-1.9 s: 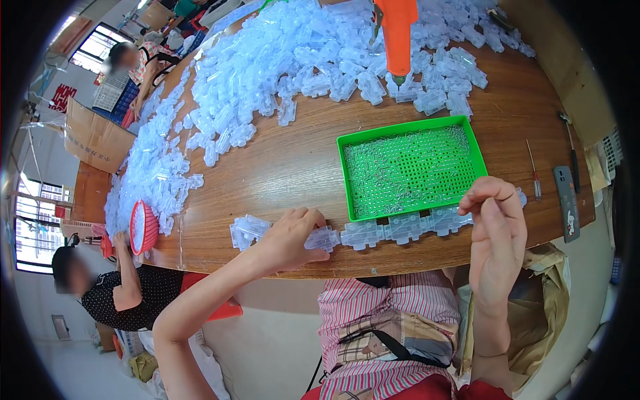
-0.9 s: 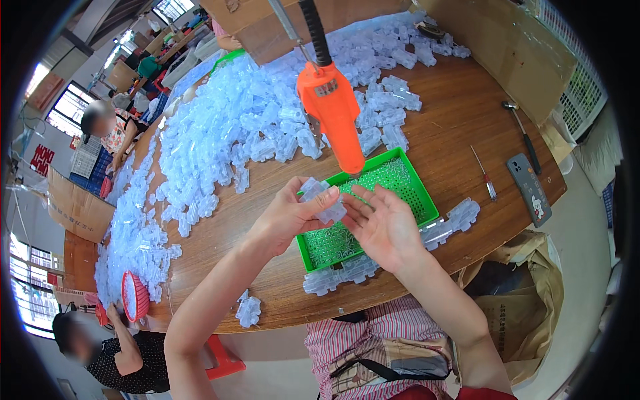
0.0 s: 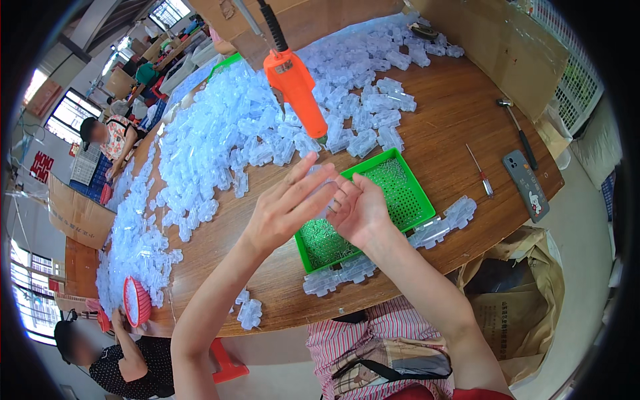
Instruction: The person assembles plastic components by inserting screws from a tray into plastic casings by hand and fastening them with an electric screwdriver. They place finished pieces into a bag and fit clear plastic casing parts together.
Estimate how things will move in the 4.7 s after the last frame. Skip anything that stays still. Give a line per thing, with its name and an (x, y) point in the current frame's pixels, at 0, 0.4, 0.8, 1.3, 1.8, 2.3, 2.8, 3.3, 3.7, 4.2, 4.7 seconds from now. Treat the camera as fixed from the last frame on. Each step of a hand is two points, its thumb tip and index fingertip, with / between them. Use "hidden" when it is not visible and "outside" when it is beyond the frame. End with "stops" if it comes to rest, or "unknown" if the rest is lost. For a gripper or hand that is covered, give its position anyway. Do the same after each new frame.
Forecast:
clear plastic casing: (322, 195) (302, 197) (326, 310) (303, 264) (302, 249) stops
left hand: (319, 205)/(335, 194) (318, 207)/(299, 182) (319, 308)/(330, 293) (295, 261)/(305, 251) (297, 247)/(304, 237) (301, 246)/(310, 236) (298, 244)/(307, 234) (295, 242)/(306, 235) (297, 242)/(307, 235) stops
right hand: (353, 176)/(328, 172) (357, 173)/(345, 179) (346, 210)/(347, 208) (341, 213)/(343, 211) (306, 241)/(308, 238) (307, 244)/(306, 236) (334, 223)/(328, 217) (333, 228)/(334, 224) (325, 220)/(324, 217) (317, 259)/(315, 255) (319, 260)/(311, 253)

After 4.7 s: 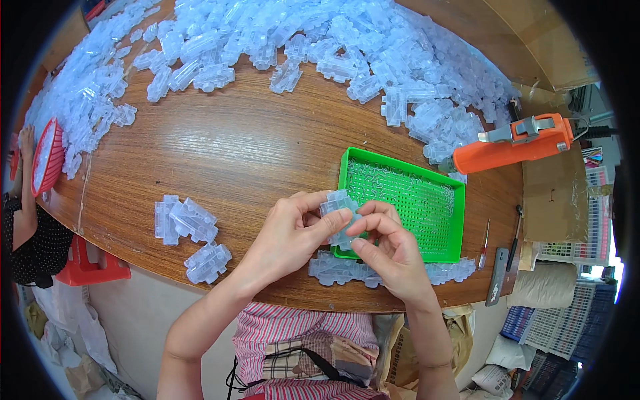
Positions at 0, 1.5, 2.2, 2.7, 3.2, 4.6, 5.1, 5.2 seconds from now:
orange electric screwdriver: (514, 144) (514, 144) (514, 144) (487, 150) (494, 163) (514, 185) (486, 221) (482, 228)
right hand: (354, 245)/(350, 232) (344, 197)/(342, 192) (530, 188)/(548, 163) (452, 142)/(449, 121) (520, 195)/(442, 126) (567, 231)/(427, 136) (537, 281)/(402, 192) (528, 290)/(396, 203)

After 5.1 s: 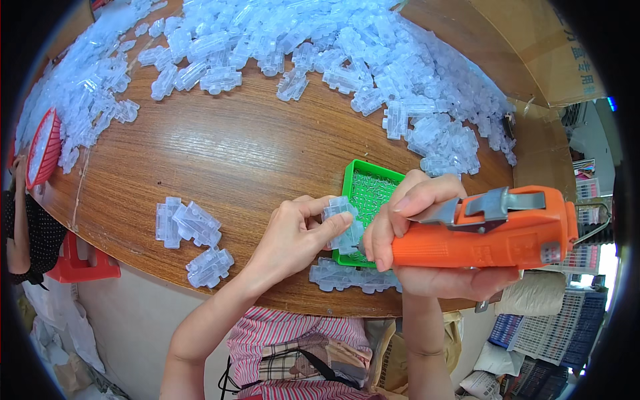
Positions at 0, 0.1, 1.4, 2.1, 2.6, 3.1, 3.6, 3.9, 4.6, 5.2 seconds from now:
orange electric screwdriver: (482, 234) (478, 240) (465, 179) (455, 144) (519, 164) (519, 164) (486, 108) (473, 139) (428, 349) (411, 353)
clear plastic casing: (342, 224) (343, 225) (346, 227) (359, 237) (436, 326) hidden hidden hidden hidden hidden
clear plastic casing: (330, 275) (330, 275) (330, 275) (330, 275) (330, 275) (330, 275) (326, 267) (325, 275) (328, 314) (330, 317)
left hand: (346, 220)/(345, 213) (347, 219)/(345, 212) (352, 223)/(348, 212) (352, 256)/(361, 211) (419, 338)/(441, 310) unknown
right hand: (527, 288)/(411, 207) (520, 295)/(405, 216) (515, 224)/(393, 159) (499, 180)/(425, 120) (420, 338)/(444, 302) (422, 344)/(431, 328) (475, 123)/(478, 75) (452, 131)/(447, 102) (430, 375)/(381, 321) (422, 379)/(369, 325)

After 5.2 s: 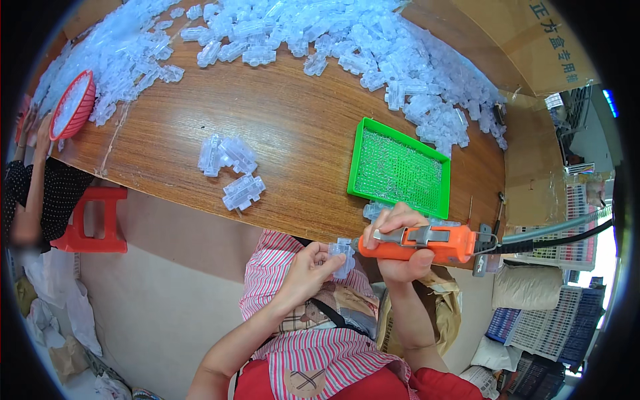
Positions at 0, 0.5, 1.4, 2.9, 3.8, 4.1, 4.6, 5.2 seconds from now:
orange electric screwdriver: (420, 242) (413, 244) (443, 229) (436, 248) (420, 256) (454, 233) (494, 229) (489, 233)
clear plastic casing: (341, 257) (343, 248) (338, 244) (330, 241) (332, 241) (328, 236) (320, 154) (318, 160)
clear plastic casing: (376, 211) (376, 211) (376, 211) (376, 211) (376, 211) (376, 211) (376, 211) (376, 224)
left hand: (340, 257)/(337, 253) (343, 246)/(338, 244) (336, 248)/(331, 243) (334, 245)/(320, 244) (335, 247)/(318, 245) (327, 244)/(312, 237) (349, 182)/(345, 171) (370, 235)/(381, 213)
right hand: (434, 260)/(382, 225) (394, 260)/(372, 233) (466, 234)/(411, 215) (456, 269)/(398, 230) (417, 281)/(375, 236) (485, 252)/(422, 211) (508, 235)/(468, 202) (506, 242)/(459, 210)

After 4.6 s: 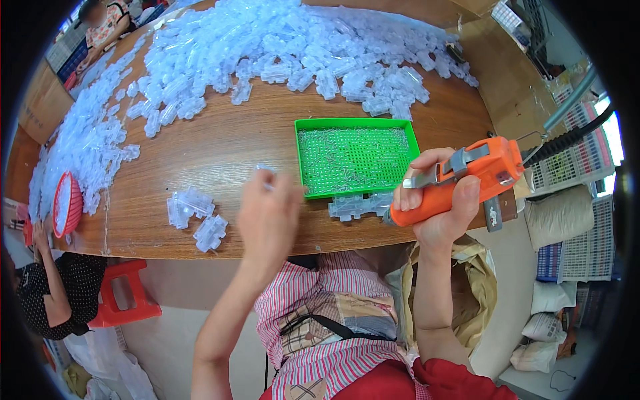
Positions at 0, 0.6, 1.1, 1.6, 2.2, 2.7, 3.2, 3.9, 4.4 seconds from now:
orange electric screwdriver: (458, 182) (454, 189) (407, 219) (368, 238) (356, 246) (356, 259) (392, 222) (369, 243) (373, 222)
clear plastic casing: (346, 207) (349, 221) (312, 271) (325, 267) (327, 267) (324, 265) (325, 264) (325, 256) (326, 255)
left hand: (298, 192)/(290, 184) (347, 234)/(347, 209) (321, 277)/(301, 257) (334, 263)/(328, 264) (335, 260)/(333, 263) (331, 258)/(331, 260) (316, 258)/(324, 256) (325, 259)/(319, 258) (328, 259)/(319, 258)
right hand: (477, 183)/(417, 163) (477, 193)/(410, 177) (454, 221)/(375, 203) (415, 253)/(339, 223) (381, 275)/(332, 237) (330, 289)/(314, 253) (449, 260)/(353, 221) (378, 262)/(330, 240) (401, 246)/(324, 210)

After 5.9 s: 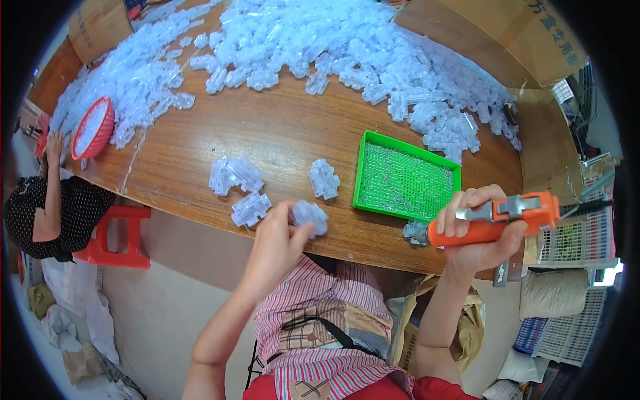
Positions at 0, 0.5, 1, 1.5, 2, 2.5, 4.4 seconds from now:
orange electric screwdriver: (495, 220) (512, 230) (515, 238) (494, 242) (432, 249) (416, 260) (414, 266)
clear plastic casing: (309, 217) (335, 162) stops
clear plastic casing: (417, 233) (417, 233) (422, 234) (384, 252) (347, 270) (348, 269) (348, 260)
left hand: (308, 224)/(299, 213) (333, 168)/(328, 147) (415, 240)/(425, 225) (382, 267)/(371, 245) (356, 274)/(350, 270) (356, 272)/(353, 266) (357, 268)/(343, 263)
right hand: (529, 231)/(472, 201) (527, 234)/(490, 209) (528, 243)/(492, 215) (513, 251)/(467, 215) (457, 267)/(395, 236) (426, 280)/(377, 247) (386, 287)/(364, 247)

